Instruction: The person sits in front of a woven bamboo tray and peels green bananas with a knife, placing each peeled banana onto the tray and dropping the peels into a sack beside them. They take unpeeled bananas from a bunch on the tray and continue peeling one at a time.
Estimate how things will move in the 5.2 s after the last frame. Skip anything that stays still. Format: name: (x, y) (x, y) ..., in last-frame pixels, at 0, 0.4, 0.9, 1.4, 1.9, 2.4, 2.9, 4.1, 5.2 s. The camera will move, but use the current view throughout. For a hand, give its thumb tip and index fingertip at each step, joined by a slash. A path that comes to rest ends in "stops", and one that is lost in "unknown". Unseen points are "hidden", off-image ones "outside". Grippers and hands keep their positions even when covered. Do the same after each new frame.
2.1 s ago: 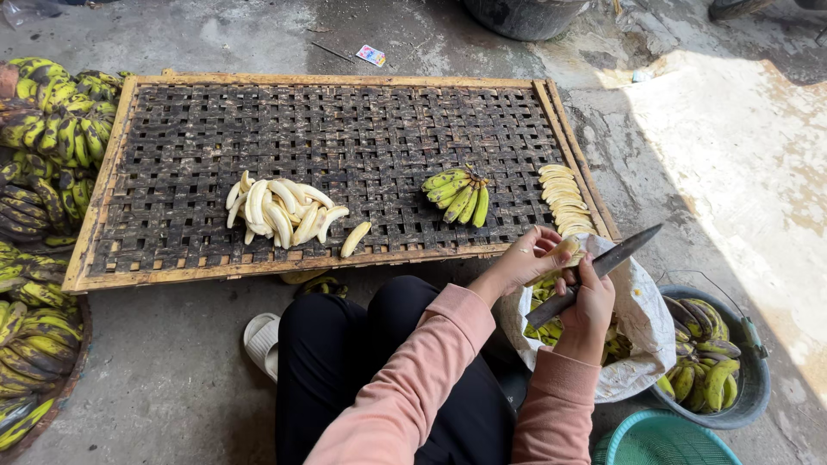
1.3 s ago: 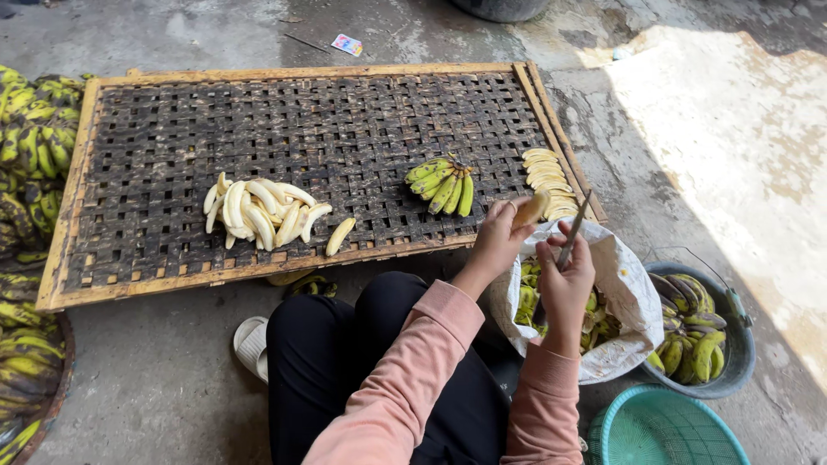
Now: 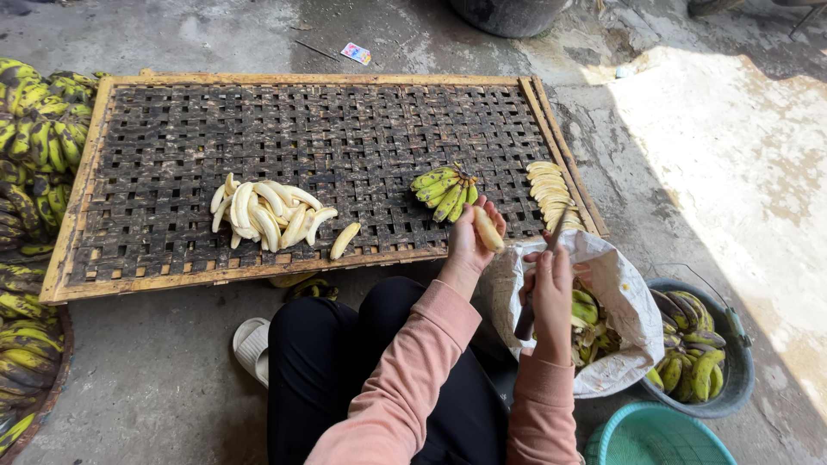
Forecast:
knife with dark handle: (543, 265) (469, 255) (465, 252) (466, 249) (495, 245) (519, 241) (541, 238) (589, 262) (586, 323)
small banana: (487, 229) (460, 214) (460, 218) (458, 216) (458, 225) (430, 215) (326, 227) stops
small banana: hidden hidden hidden hidden hidden hidden hidden (561, 202) (517, 223)
left hand: (466, 200)/(483, 196) (437, 187)/(454, 179) (440, 187)/(456, 183) (434, 180)/(451, 181) (447, 192)/(458, 193) (448, 189)/(454, 185) (407, 203)/(397, 166) (568, 216)/(560, 185) (516, 214)/(522, 203)
right hand: (545, 252)/(543, 235) (475, 270)/(478, 234) (474, 269)/(474, 235) (471, 256)/(474, 223) (463, 239)/(465, 206) (456, 219)/(469, 176) (537, 250)/(562, 223) (589, 260)/(611, 230) (600, 306)/(591, 302)

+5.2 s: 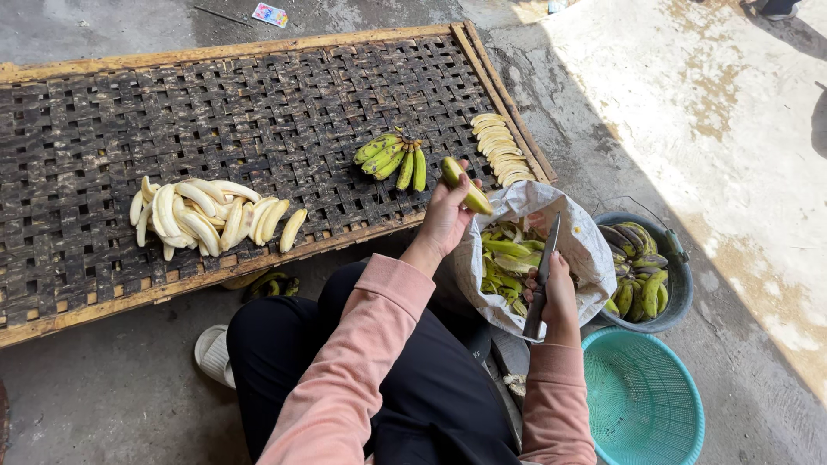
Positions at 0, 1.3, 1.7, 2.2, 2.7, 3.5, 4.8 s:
knife with dark handle: (545, 271) (571, 252) (519, 231) (583, 245) (539, 232) (532, 246) hidden
small banana: (467, 186) (450, 195) (482, 211) (486, 225) (502, 227) (479, 220) (431, 205)
left hand: (464, 178)/(469, 165) (446, 171)/(449, 175) (465, 180)/(479, 188) (505, 232)/(504, 219) (519, 233)/(509, 220) (467, 186)/(473, 182) (417, 178)/(431, 175)
right hand: (556, 253)/(547, 251) (547, 238)/(558, 233) (498, 231)/(500, 225) (576, 237)/(574, 235) (526, 218)/(518, 220) (551, 230)/(535, 217) (435, 227)/(440, 195)

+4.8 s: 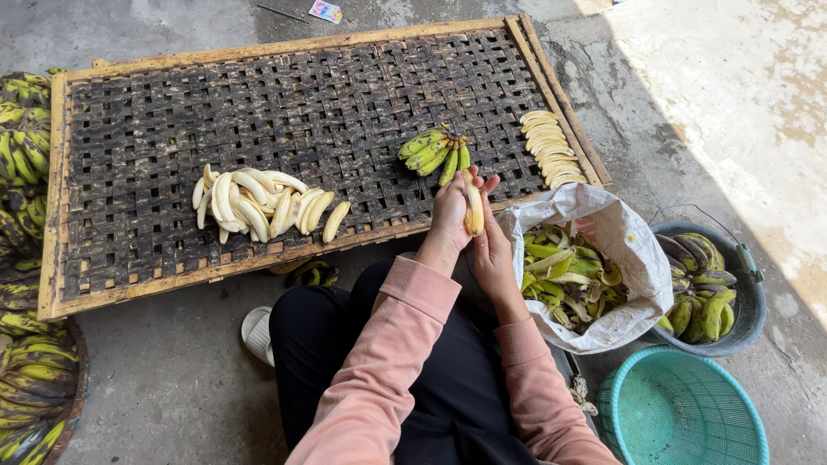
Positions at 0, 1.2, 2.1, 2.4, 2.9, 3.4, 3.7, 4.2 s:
knife with dark handle: hidden (517, 197) (535, 195) (593, 232) (586, 229) (596, 226) (598, 243) (594, 275)
small banana: (473, 204) (308, 203) stops
small banana: (421, 142) (421, 142) (446, 126) (555, 142) (564, 196) (566, 210) (569, 221) (527, 183)
left hand: (460, 176)/(475, 173) (377, 166)/(388, 141) (451, 98)/(453, 116) (563, 158)/(556, 135) (560, 203)/(579, 186) (564, 215)/(582, 203) (570, 226)/(590, 218) (526, 178)/(525, 161)
right hand: (476, 226)/(483, 194) (514, 208)/(540, 185) (534, 211)/(548, 191) (598, 219)/(615, 193) (585, 239)/(607, 205) (599, 232)/(592, 218) (614, 233)/(590, 229) (598, 259)/(597, 265)

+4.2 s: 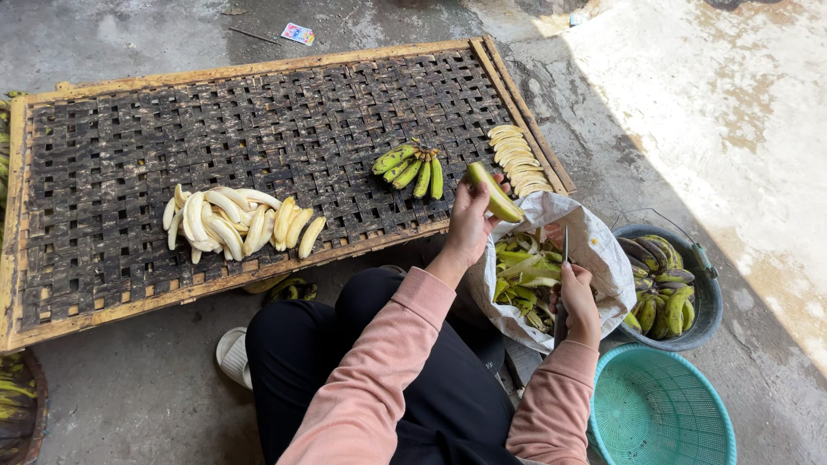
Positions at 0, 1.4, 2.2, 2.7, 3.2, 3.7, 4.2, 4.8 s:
knife with dark handle: (563, 278) (562, 277) (563, 244) (563, 251) (605, 260) (558, 244) (539, 236) (569, 256)
small banana: (494, 192) (493, 211) (536, 233) (525, 229) (477, 192) (498, 193) (494, 192) (512, 192)
left hand: (492, 188)/(492, 171) (510, 204)/(504, 190) (547, 240)/(530, 222) (534, 223)/(538, 236) (475, 187)/(490, 181) (482, 182)/(512, 193) (476, 182)/(506, 188) (501, 195)/(506, 177)
right hand: (566, 262)/(566, 269) (561, 254)/(569, 242) (550, 232)/(544, 231) (557, 234)/(551, 236) (587, 240)/(585, 245) (539, 233)/(539, 219) (514, 238)/(517, 235) (556, 244)/(564, 241)

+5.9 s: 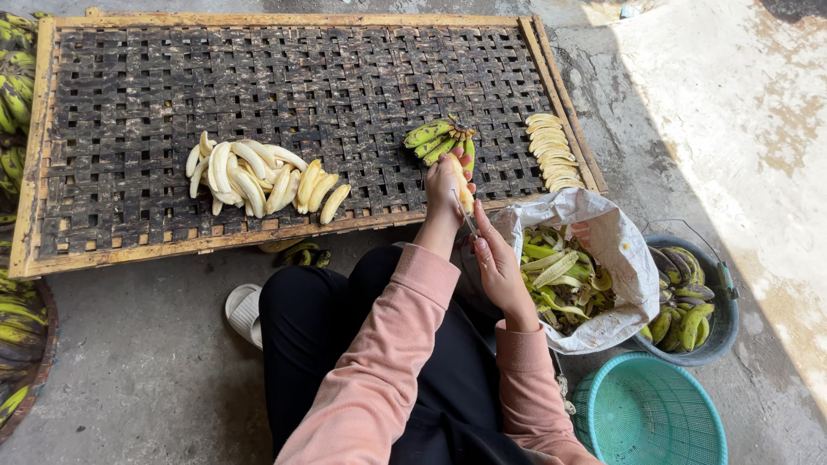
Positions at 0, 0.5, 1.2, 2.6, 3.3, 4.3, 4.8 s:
knife with dark handle: (470, 225) (463, 204) (453, 177) (544, 188) (540, 194) (605, 272) (548, 229)
small banana: (460, 183) (470, 191) (451, 174) (322, 181) stops
small banana: (428, 132) (428, 132) (428, 132) hidden (523, 166) (532, 227) (531, 209)
left hand: (443, 155)/(460, 150) (457, 161)/(469, 156) (460, 139)/(463, 140) (434, 134)/(433, 139) (531, 163)/(536, 165) (553, 216)/(551, 228) (518, 195)/(539, 194)
right hand: (478, 240)/(477, 205) (475, 221)/(478, 189) (458, 194)/(470, 150) (540, 197)/(572, 177) (536, 212)/(570, 177) (616, 247)/(624, 245) (543, 220)/(540, 223)

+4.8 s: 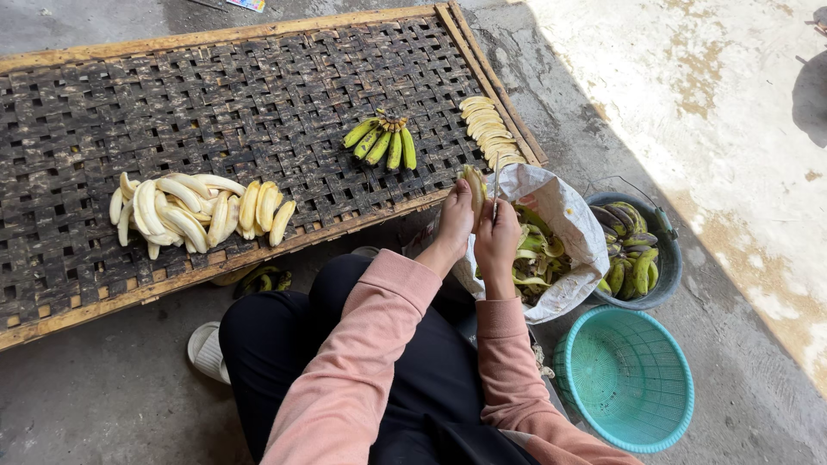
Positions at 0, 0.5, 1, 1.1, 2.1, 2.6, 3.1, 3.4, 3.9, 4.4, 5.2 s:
knife with dark handle: (495, 211) (520, 214) (521, 212) (524, 213) (434, 215) (434, 217) (435, 196) (436, 183) (468, 197) (494, 189) (505, 185)
small banana: (474, 194) (485, 208) (491, 213) (489, 214) (418, 181) (428, 189) (446, 193) (432, 183) (233, 195) (239, 191) (239, 191)
small green banana: (359, 132) (359, 132) (359, 132) (359, 132) (359, 132) (359, 132) (359, 132) (359, 132) (359, 132) (372, 123) (397, 106)
left hand: (461, 182)/(481, 178) (472, 176)/(494, 187) (486, 185)/(498, 192) (490, 191)/(490, 189) (397, 149)/(421, 150) (412, 158)/(426, 162) (438, 166)/(451, 162) (455, 165)/(450, 159) (243, 171)/(230, 158) (380, 128)/(371, 97) (408, 92)/(405, 89)
right hand: (488, 202)/(486, 206) (513, 201)/(502, 205) (512, 200)/(506, 204) (516, 202)/(506, 204) (440, 227)/(439, 189) (441, 223)/(440, 192) (447, 212)/(452, 175) (442, 199)/(458, 158) (466, 204)/(492, 171) (491, 201)/(518, 175) (503, 201)/(528, 171)

